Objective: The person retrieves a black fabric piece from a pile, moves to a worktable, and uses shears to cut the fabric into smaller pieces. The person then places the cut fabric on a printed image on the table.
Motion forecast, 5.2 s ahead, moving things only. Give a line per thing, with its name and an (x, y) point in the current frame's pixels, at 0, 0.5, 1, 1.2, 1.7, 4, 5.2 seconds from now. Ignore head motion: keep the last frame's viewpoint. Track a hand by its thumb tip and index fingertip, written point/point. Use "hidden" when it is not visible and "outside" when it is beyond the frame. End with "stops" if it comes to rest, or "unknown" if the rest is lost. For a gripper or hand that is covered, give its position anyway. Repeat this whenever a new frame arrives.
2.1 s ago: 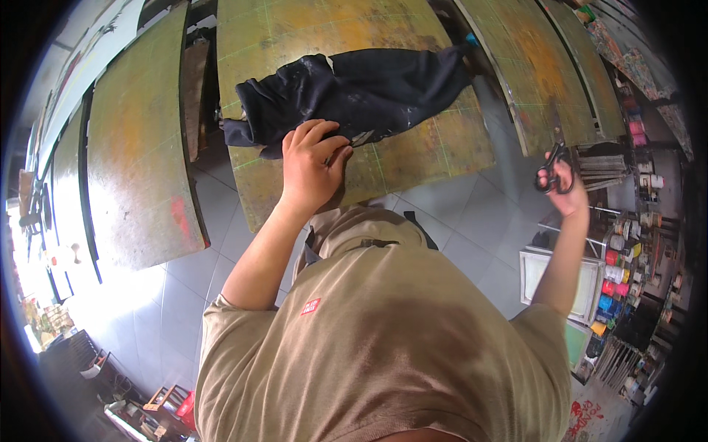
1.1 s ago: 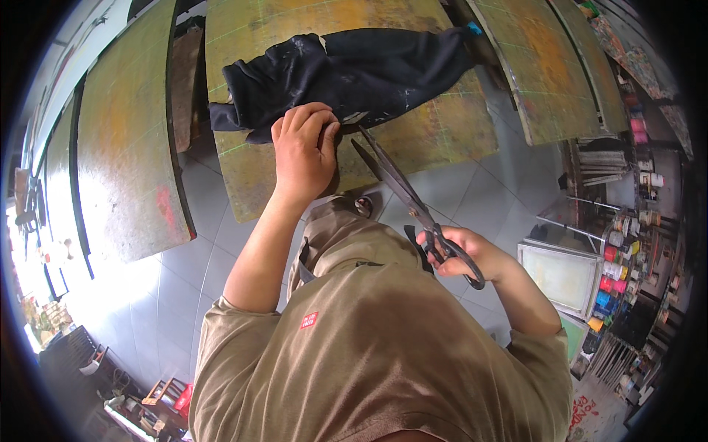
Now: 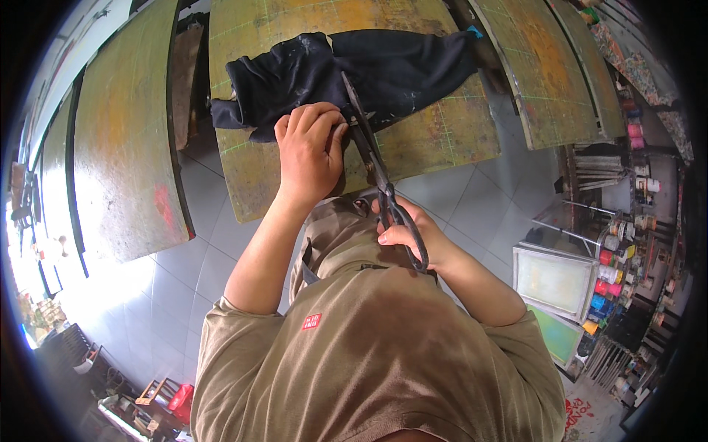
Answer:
large metal shears: (381, 177) (380, 174) (377, 173) (375, 175) (377, 170) (388, 164) (382, 159)
right hand: (379, 234)/(374, 209) (377, 237)/(369, 211) (372, 237)/(367, 212) (368, 233)/(364, 211) (368, 225)/(362, 203) (384, 226)/(384, 206) (375, 220)/(374, 208)

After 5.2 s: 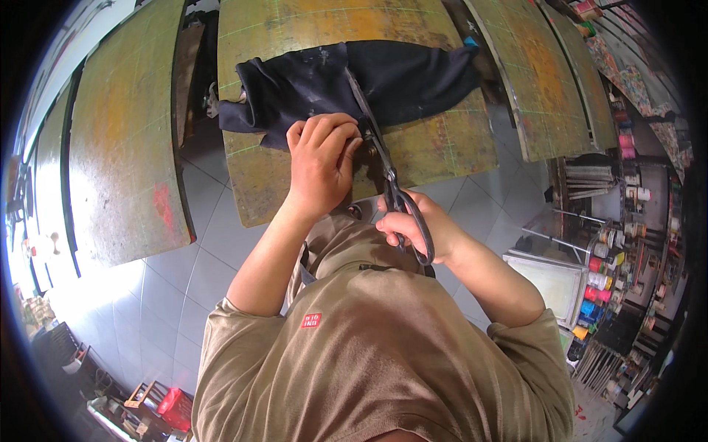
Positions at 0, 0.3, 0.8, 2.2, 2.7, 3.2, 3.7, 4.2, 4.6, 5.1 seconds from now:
large metal shears: (387, 164) (387, 155) (388, 161) (388, 148) (388, 147) (388, 143) (391, 137) (383, 122) (382, 118) (382, 110)
left hand: (354, 140)/(355, 131) (351, 139)/(355, 130) (353, 137)/(357, 128) (357, 142)/(359, 132) (357, 143)/(359, 134) (359, 145)/(361, 135) (361, 148)/(363, 138) (362, 149)/(364, 139) stops
right hand: (380, 222)/(378, 211) (381, 216)/(377, 203) (384, 222)/(376, 204) (376, 204)/(390, 200) (377, 202)/(391, 199) (371, 195)/(384, 196) (377, 192)/(383, 190) (375, 183)/(387, 192) (380, 183)/(386, 186) (377, 172)/(388, 181)

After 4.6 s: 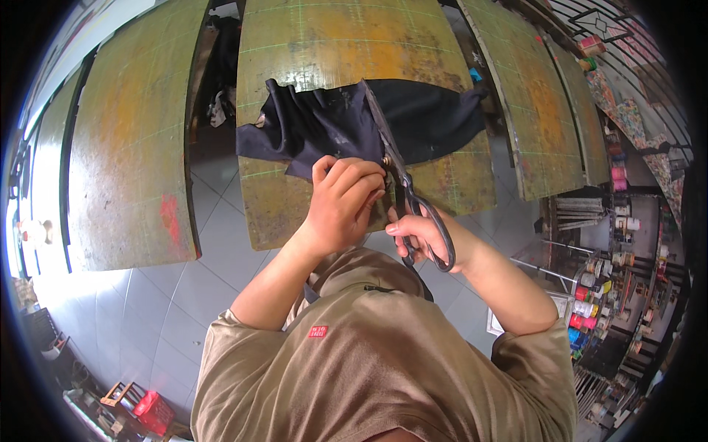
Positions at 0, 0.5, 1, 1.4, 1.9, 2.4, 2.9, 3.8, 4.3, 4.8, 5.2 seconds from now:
large metal shears: (396, 161) (397, 154) (394, 147) (393, 143) (390, 137) (384, 132) (413, 147) (546, 171) (537, 145) (556, 156) (556, 156)
black fabric piece: (335, 126) (334, 126) (332, 126) (330, 127) (327, 128) (321, 128) (321, 126) (327, 132) (322, 129) (355, 135) (224, 133)
black fabric piece: hidden hidden hidden hidden hidden hidden (448, 113) (448, 113) (448, 113) (448, 113) (513, 116)
left hand: (376, 192)/(380, 181) (377, 193)/(383, 182) (375, 198)/(383, 188) (377, 199)/(384, 190) (378, 202)/(387, 189) (376, 198)/(384, 185) (373, 194)/(373, 178) (321, 116)/(316, 118) (306, 127)/(309, 111) (348, 132)/(352, 116) (194, 105)/(192, 90)
right hand: (390, 223)/(394, 225) (389, 213)/(396, 222) (389, 206)/(387, 212) (390, 200)/(386, 210) (389, 191)/(385, 202) (387, 187)/(384, 198) (440, 218)/(415, 193) (544, 194)/(555, 175) (536, 163)/(551, 152) (432, 133)/(456, 84) (530, 105)/(527, 98)

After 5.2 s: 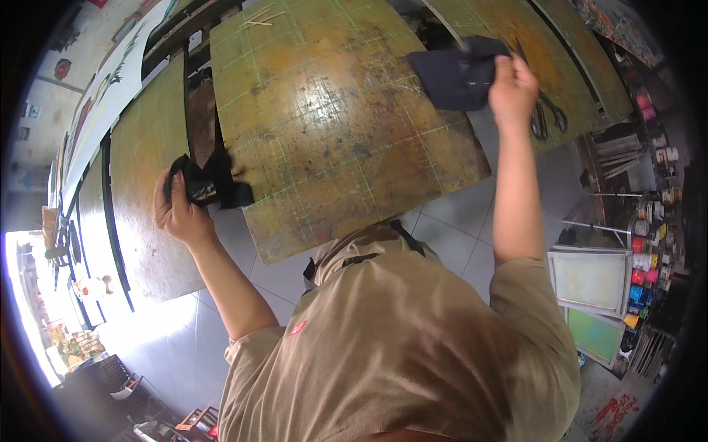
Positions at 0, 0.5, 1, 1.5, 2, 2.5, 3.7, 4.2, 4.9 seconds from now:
large metal shears: (544, 107) (544, 107) (544, 107) (563, 116) (641, 295) (563, 407) outside outside hidden
black fabric piece: (208, 183) (310, 100) (302, 105) stops
black fabric piece: (459, 75) (534, 161) (559, 267) (535, 330) (606, 324) (553, 412) outside outside outside
left hand: (189, 167)/(184, 157) (273, 107)/(272, 93) (508, 151)/(514, 123) (556, 145)/(548, 136) (611, 301)/(617, 290) (552, 399)/(555, 396) outside outside outside
right hand: (489, 54)/(486, 49) (576, 143)/(573, 128) (566, 270)/(566, 261) (539, 340)/(540, 335) (601, 328)/(596, 318) (547, 404)/(545, 398) outside outside outside

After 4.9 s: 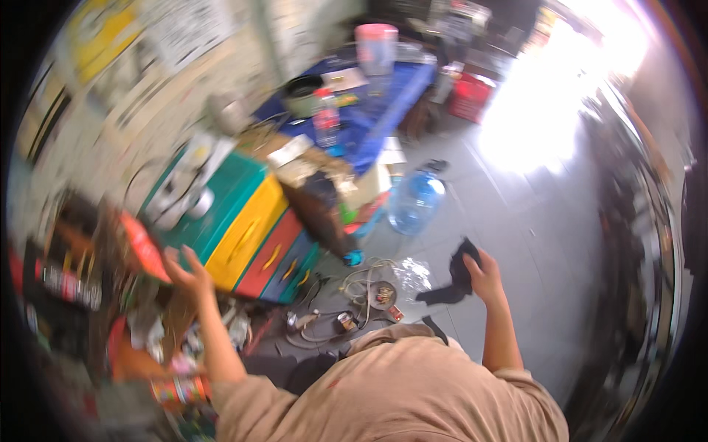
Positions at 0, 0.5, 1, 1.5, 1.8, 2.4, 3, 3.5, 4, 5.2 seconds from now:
black fabric piece: (459, 273) (547, 310) (575, 367) (603, 353) (620, 336) (640, 314) (625, 240) (642, 210) (625, 167) (628, 141)
left hand: (192, 247)/(179, 245) (532, 310)/(530, 306) (577, 355)/(578, 354) (601, 352)/(603, 354) (622, 338)/(625, 334) (635, 314)/(632, 314) (626, 231)/(625, 233) (642, 202)/(642, 201) (625, 164)/(623, 163) (624, 140)/(627, 141)
right hand: (468, 257)/(466, 255) (556, 310)/(555, 305) (575, 372)/(577, 369) (597, 358)/(606, 356) (620, 340)/(621, 340) (645, 312)/(647, 311) (656, 248)/(656, 246) (642, 203)/(640, 200) (626, 163)/(624, 160) (639, 160)/(639, 161)

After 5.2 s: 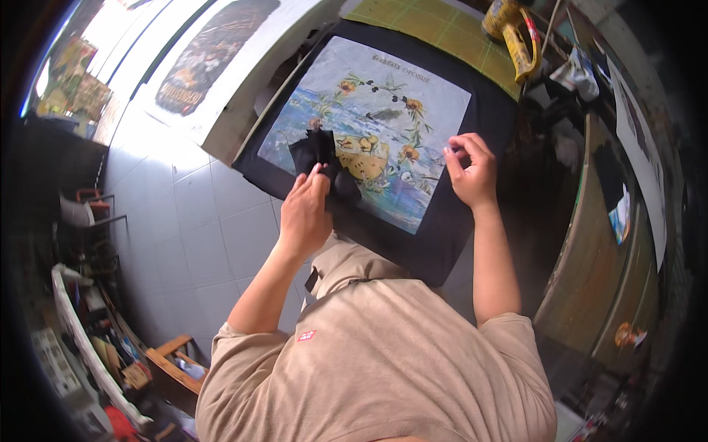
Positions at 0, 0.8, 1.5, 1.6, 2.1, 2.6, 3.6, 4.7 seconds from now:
black fabric piece: (320, 158) (294, 79) (414, 150) (354, 99) (308, 102) (388, 156) (502, 387) (611, 356)
left hand: (317, 207)/(324, 187) (294, 97)/(299, 90) (379, 156)/(400, 155) (325, 97)/(340, 87) (289, 107)/(301, 96) (359, 156)/(375, 131) (490, 328)/(508, 285) (605, 320)/(619, 298)
right hand: (449, 150)/(453, 143) (462, 143)/(465, 143) (454, 147)/(456, 147) (456, 146)/(458, 146) (457, 141)/(459, 143) (393, 163)/(395, 136) (512, 388)/(516, 378) (604, 358)/(614, 357)

